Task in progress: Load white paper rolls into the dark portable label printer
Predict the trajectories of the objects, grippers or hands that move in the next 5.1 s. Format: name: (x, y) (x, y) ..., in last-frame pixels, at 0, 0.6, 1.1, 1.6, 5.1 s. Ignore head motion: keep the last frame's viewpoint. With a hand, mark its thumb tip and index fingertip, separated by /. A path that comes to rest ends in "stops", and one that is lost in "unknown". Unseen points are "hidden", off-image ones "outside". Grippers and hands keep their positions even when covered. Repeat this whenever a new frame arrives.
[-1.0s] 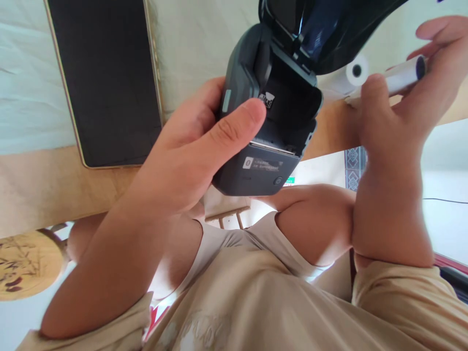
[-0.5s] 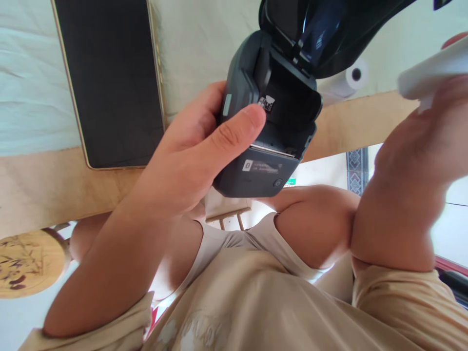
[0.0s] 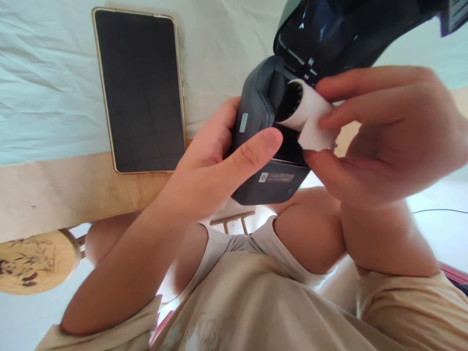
dark portable label printer: (272, 135) (276, 131) (278, 132) (296, 133) (289, 136)
white paper roll with wide black core: (306, 107) (285, 132) (280, 139) (272, 191) (419, 74)
left hand: (275, 128)/(279, 113) (286, 154)/(267, 86) (272, 167)/(264, 83) (298, 163)/(281, 105) (277, 136)/(293, 105)
right hand: (309, 142)/(311, 129) (271, 198)/(276, 186) unknown

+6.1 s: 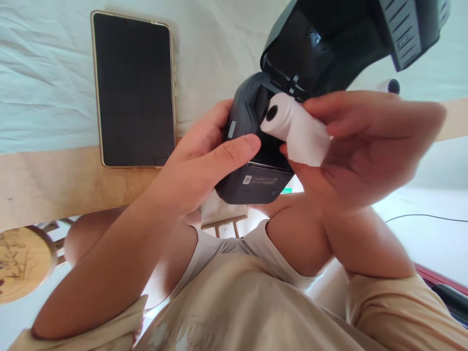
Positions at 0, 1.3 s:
dark portable label printer: (262, 138) (272, 137)
white paper roll with narrow core: (294, 125) (268, 186)
left hand: (258, 135)/(269, 113) (264, 178)/(249, 84)
right hand: (289, 146)/(306, 140) (306, 163)/(316, 81)

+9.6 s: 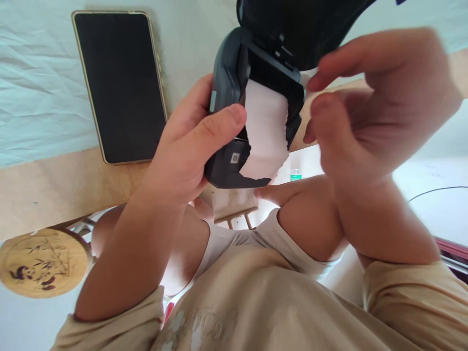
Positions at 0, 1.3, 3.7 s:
white paper roll with wide black core: (265, 119) (384, 45) (384, 45)
white paper roll with narrow core: (309, 79) (309, 79) (260, 161)
left hand: (244, 98)/(250, 86) (243, 86)/(247, 84) (241, 152)/(228, 46)
right hand: (320, 100)/(306, 68) (356, 76)/(410, 2) unknown

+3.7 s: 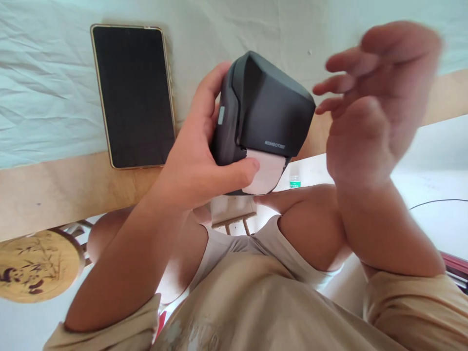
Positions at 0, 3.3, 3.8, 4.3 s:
white paper roll with wide black core: (382, 71) (382, 71) (382, 69) (399, 67)
white paper roll with narrow core: (265, 172) (323, 97) stops
left hand: (248, 163)/(240, 67) (252, 95)/(265, 96) (252, 97)/(261, 95) (250, 98)/(261, 94)

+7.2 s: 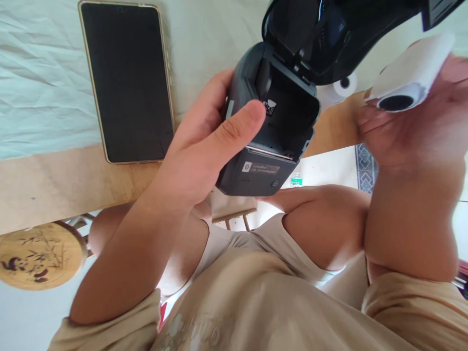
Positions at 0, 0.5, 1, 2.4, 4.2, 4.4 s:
dark portable label printer: (269, 122) (270, 121) hidden (269, 129) (265, 130) (265, 131)
white paper roll with wide black core: (409, 74) (403, 76) (413, 81) (368, 84) (303, 107) (288, 108)
left hand: (267, 85)/(272, 81) (266, 85)/(270, 67) unknown
right hand: (419, 74)/(406, 55) (396, 76)/(406, 49) (378, 84)/(410, 57) (364, 96)/(381, 49) (306, 135)/(319, 123) (292, 131)/(302, 127)

